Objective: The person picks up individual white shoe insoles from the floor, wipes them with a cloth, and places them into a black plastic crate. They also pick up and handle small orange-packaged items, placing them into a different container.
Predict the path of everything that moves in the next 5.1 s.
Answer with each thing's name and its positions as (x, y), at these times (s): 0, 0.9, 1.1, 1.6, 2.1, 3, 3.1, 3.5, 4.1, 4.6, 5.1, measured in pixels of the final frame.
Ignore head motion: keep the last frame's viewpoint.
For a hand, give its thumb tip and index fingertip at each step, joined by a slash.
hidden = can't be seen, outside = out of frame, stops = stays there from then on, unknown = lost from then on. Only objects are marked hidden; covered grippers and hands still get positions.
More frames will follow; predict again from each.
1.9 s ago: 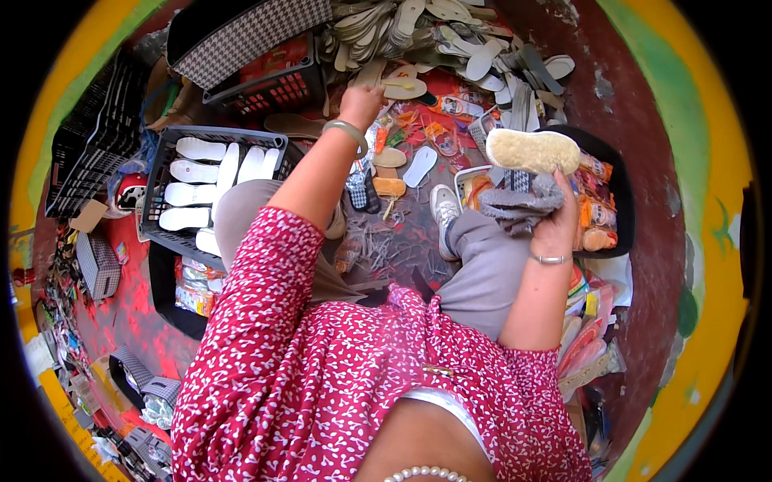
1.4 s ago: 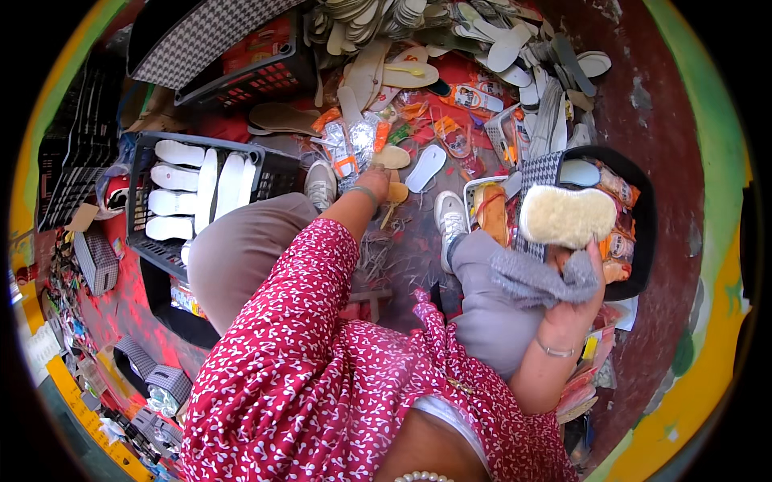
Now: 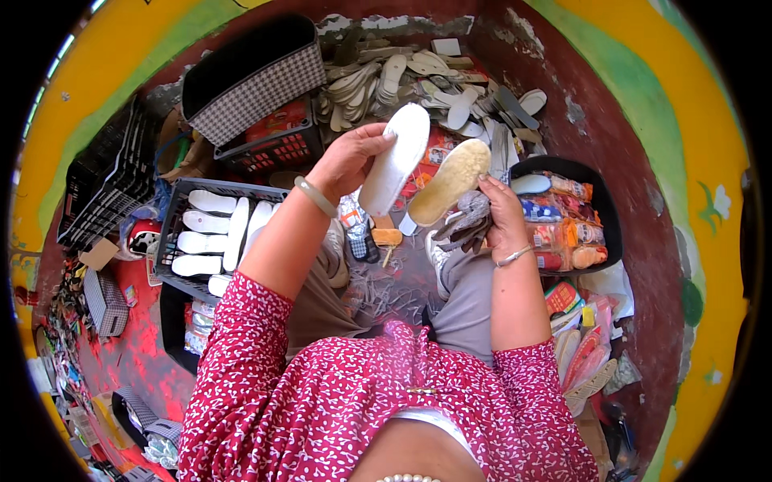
cream fleece insole with white back: (450, 182) (392, 173) (394, 171) (394, 187) (387, 185) (395, 191) (392, 196) (378, 163) (358, 147) (394, 160) (379, 150)
cream fleece insole with white back: (394, 159) (384, 169) (387, 169) (387, 184) (381, 181) (389, 187) (387, 194) (370, 161) (348, 146) (374, 156) (366, 152)
grey cloth: (466, 222) (408, 202) (415, 204) (426, 207) (460, 184) (446, 156) (422, 153) (441, 163) (378, 223) (440, 165) (386, 184)
left hand: (391, 134)/(402, 133) (385, 147)/(383, 149) (394, 152)/(389, 144) (400, 186)/(405, 169) (397, 180)/(402, 165) (402, 169)/(412, 165) (404, 172)/(412, 166) (375, 139)/(386, 140) (342, 130)/(356, 124) (374, 135)/(395, 139) (359, 132)/(368, 130)
right hand: (481, 176)/(470, 177) (415, 156)/(404, 159) (417, 155)/(407, 160) (409, 166)/(413, 156) (488, 146)/(476, 147) (453, 143)/(454, 128) (428, 151)/(427, 137) (457, 141)/(456, 132) (375, 218)/(370, 216) (475, 138)/(468, 129) (391, 176)/(387, 167)

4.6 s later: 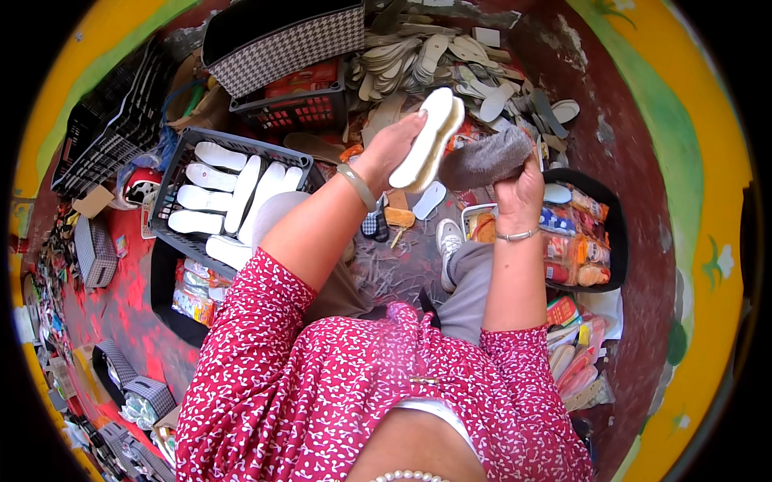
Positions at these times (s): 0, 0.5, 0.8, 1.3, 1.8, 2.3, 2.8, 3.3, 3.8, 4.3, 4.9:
cream fleece insole with white back: (438, 145) (423, 131) (408, 120) (445, 169) (436, 133) (431, 140) (539, 132) (609, 198) (550, 189) stops
cream fleece insole with white back: (422, 137) (412, 131) (396, 117) (439, 161) (433, 134) (428, 139) (535, 128) (606, 199) (549, 192) stops
grey cloth: (485, 160) (431, 170) (444, 216) (481, 194) (463, 214) (447, 207) (469, 189) (447, 147) (446, 152) (428, 129) (415, 122)
left hand: (422, 114)/(442, 123) (406, 108)/(414, 107) (398, 99)/(420, 98) (440, 126)/(464, 156) (427, 113)/(443, 118) (422, 111)/(430, 116) (462, 167)/(478, 166) (454, 160)/(460, 152) (452, 161)/(452, 152) (436, 137)/(438, 131) (423, 124)/(425, 118)
right hand: (526, 142)/(520, 131) (437, 163)/(435, 153) (440, 168)/(437, 156) (491, 143)/(484, 141) (457, 151)/(444, 151) (429, 172)/(427, 161) (512, 146)/(505, 135) (589, 198)/(591, 196) (536, 187)/(535, 188) (545, 190)/(553, 186) (547, 163)/(552, 155)

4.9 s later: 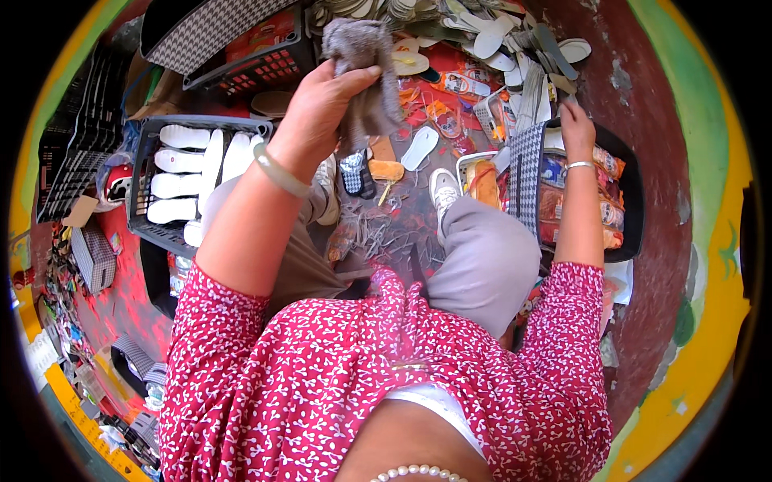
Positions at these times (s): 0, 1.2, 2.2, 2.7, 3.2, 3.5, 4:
grey cloth: (364, 70) (571, 168) (554, 173) (440, 143) (470, 126) (473, 131) (429, 131)
thin white ribbed insole: (419, 148) (420, 143) (425, 83) (393, 32) (369, 52) (348, 51) (391, 82)
thin white ribbed insole: hidden (421, 146) (427, 86) (412, 43) (450, 68) (447, 77) (398, 84)
left hand: (373, 71)/(379, 62) (416, 157)/(403, 152) (421, 97)/(421, 83) (375, 85)/(376, 37) (342, 55)/(360, 48) (334, 56)/(359, 39) (356, 52)/(413, 64)
right hand: (553, 107)/(558, 97) (594, 166)/(596, 157) (573, 144)/(535, 124) (460, 75)/(439, 74) (488, 73)/(474, 68) (472, 76)/(462, 70) (426, 76)/(420, 81)

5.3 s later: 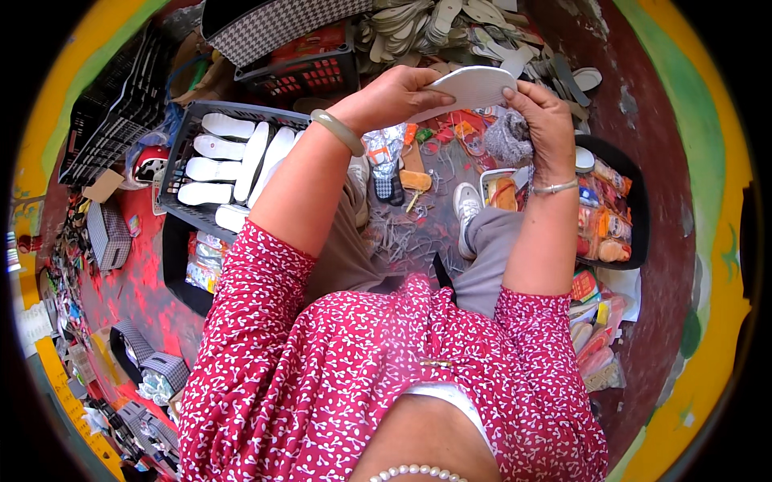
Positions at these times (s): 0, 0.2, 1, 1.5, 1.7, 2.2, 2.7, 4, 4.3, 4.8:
grey cloth: (508, 137) (543, 137) (563, 157) (556, 142) (570, 147) (539, 138) (523, 137) (519, 123) (507, 124) (502, 123)
thin white ribbed insole: (464, 92) (512, 75) (523, 81) (529, 66) (579, 111) (490, 98) (466, 89) (480, 49) (463, 56) (461, 77)
thin white ribbed insole: (464, 95) (510, 77) (522, 84) (528, 68) (582, 119) (493, 105) (468, 96) (480, 53) (462, 59) (461, 80)
clear plastic bag: (386, 142) (386, 142) (391, 135) (423, 89) (438, 40) (455, 47) (465, 49) (388, 36) (431, 38) (474, 56)
left hand: (450, 101)/(450, 94) (436, 63)/(431, 70) (396, 168)/(393, 163) (412, 85)/(409, 72) (397, 40)/(402, 28) (385, 54)/(393, 38) (389, 42)/(393, 42) (369, 15)/(377, 35) (395, 18)/(403, 33) (419, 49)/(436, 46)
right hand: (504, 91)/(502, 82) (555, 94)/(554, 89) (574, 114)/(566, 115) (579, 105)/(566, 98) (603, 116)/(586, 93) (541, 88)/(511, 63) (526, 89)/(514, 67) (537, 81)/(526, 73) (517, 84)/(508, 84) (514, 82)/(508, 81)

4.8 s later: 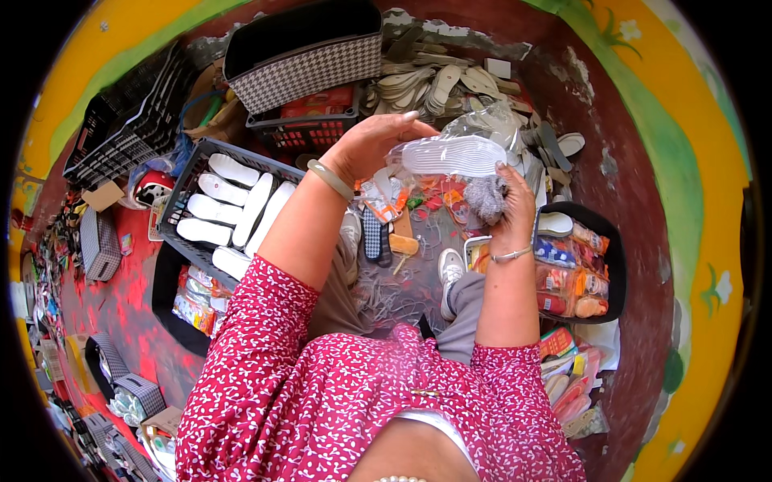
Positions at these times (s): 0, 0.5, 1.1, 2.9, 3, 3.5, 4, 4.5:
grey cloth: (485, 199) (468, 204) (467, 211) (463, 214) (466, 214) (462, 217) (458, 238) (487, 204)
thin white ribbed insole: (452, 157) (437, 189) (445, 175) (442, 182) (442, 185) (437, 191) (408, 147) (404, 144)
thin white ribbed insole: (452, 159) (439, 192) (447, 178) (444, 184) (445, 187) (439, 192) (410, 148) (406, 145)
clear plastic bag: (464, 142) (449, 169) (451, 156) (447, 168) (448, 173) (442, 178) (410, 144) (405, 133)
left hand: (418, 132)/(434, 129) (447, 177)/(451, 172) (440, 160)/(442, 163) (454, 164)/(456, 165) (451, 157)/(454, 158) (449, 158)/(456, 158) (399, 107)/(412, 104) (400, 108)/(407, 98)
right hand: (498, 161)/(493, 160) (479, 164)/(478, 159) (472, 171)/(465, 170) (465, 175)/(461, 172) (466, 176)/(462, 173) (460, 179)/(455, 171) (438, 194)/(429, 189) (502, 166)/(489, 164)

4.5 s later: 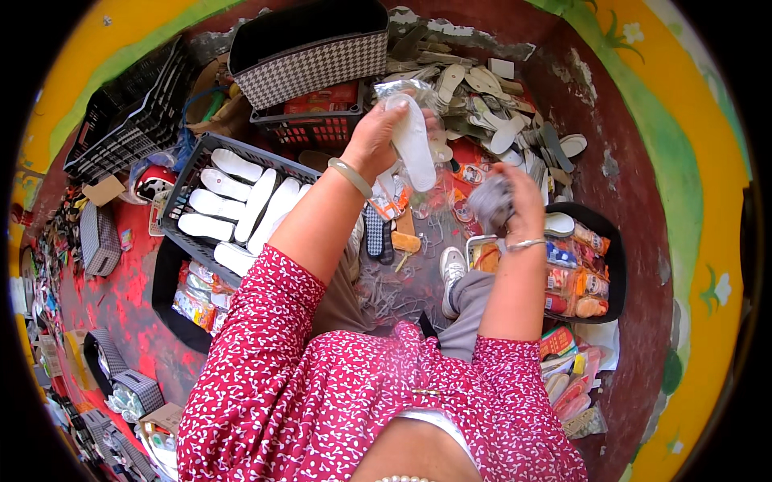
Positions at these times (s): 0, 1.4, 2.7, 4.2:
grey cloth: (492, 202) (460, 153) (475, 196) (520, 190)
thin white ribbed insole: (411, 141) (445, 219) (428, 214) (425, 167)
thin white ribbed insole: (414, 142) (446, 220) (430, 215) (430, 171)
clear plastic bag: (413, 130) (446, 213) (431, 210) (435, 160)
left hand: (409, 106)/(415, 96) (470, 179)/(481, 173) (457, 193)/(461, 196) (435, 146)/(439, 145)
right hand: (508, 165)/(495, 163) (474, 155)/(480, 142) (469, 176)/(475, 167) (535, 173)/(529, 160)

